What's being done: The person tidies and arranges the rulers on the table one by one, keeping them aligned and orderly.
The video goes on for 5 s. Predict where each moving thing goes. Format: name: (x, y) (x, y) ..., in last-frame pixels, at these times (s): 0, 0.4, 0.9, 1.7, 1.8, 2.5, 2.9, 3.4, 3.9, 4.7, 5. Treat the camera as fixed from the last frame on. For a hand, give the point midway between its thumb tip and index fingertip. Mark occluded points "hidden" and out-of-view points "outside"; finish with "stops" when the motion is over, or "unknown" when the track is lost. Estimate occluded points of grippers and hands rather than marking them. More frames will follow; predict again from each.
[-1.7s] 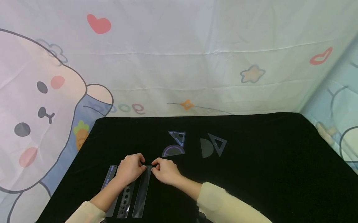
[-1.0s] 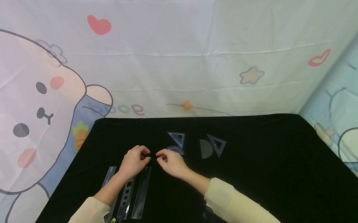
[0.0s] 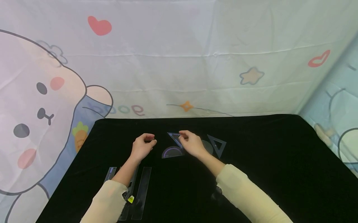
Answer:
blue-edged set square: (177, 138) (177, 138) (177, 138) (179, 138) (179, 139) (180, 137) (179, 135) (179, 136) (178, 139) (178, 151) (176, 158)
left hand: (156, 137) (158, 133) (162, 131) (168, 129) (168, 129) (170, 130) (173, 131) (174, 132) (175, 135) (171, 144) (170, 150)
right hand: (178, 133) (184, 129) (186, 129) (184, 130) (184, 130) (186, 130) (185, 130) (184, 131) (183, 134) (181, 144) (178, 149)

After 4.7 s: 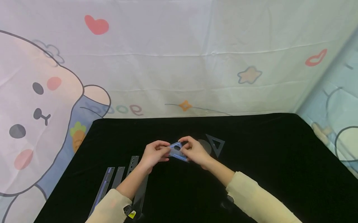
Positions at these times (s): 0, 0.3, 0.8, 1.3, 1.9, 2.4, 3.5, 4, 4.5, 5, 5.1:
blue-edged set square: (176, 151) (175, 158) (173, 166) (171, 175) (171, 191) (169, 198) (165, 208) stops
left hand: (169, 144) (168, 150) (167, 161) (165, 170) (165, 184) (163, 191) (158, 200) stops
right hand: (179, 143) (177, 148) (175, 157) (176, 167) (176, 181) (174, 188) (172, 196) stops

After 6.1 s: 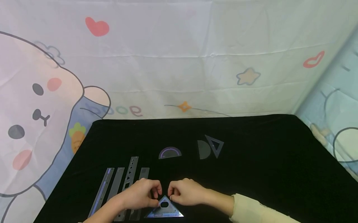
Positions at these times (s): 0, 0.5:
left hand: (160, 194) (164, 177)
right hand: (170, 192) (173, 176)

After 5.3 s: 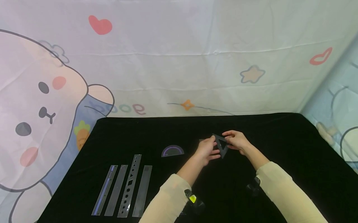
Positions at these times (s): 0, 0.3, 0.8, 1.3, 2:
clear set square with triangular cutout: (222, 144) (221, 144) (219, 146) (218, 149) (213, 152)
left hand: (210, 135) (209, 135) (206, 136) (206, 140) (202, 144)
right hand: (221, 135) (220, 135) (217, 136) (213, 138) (208, 140)

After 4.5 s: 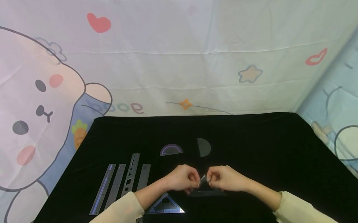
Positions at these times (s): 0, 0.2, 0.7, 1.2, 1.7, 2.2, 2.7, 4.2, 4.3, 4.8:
clear set square with triangular cutout: (205, 188) (205, 192) (207, 199) (208, 201) stops
left hand: (196, 181) (196, 184) (198, 191) (198, 192) (199, 193) (200, 192) (200, 191) (166, 146) (165, 145) (161, 143)
right hand: (206, 179) (207, 182) (209, 189) (208, 190) (209, 191) (209, 192) (208, 190) (192, 150) (191, 148) (187, 143)

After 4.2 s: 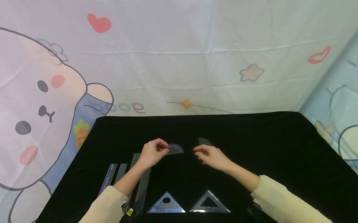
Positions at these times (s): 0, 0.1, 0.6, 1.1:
right hand: (193, 150) (192, 148) (188, 143) (185, 140)

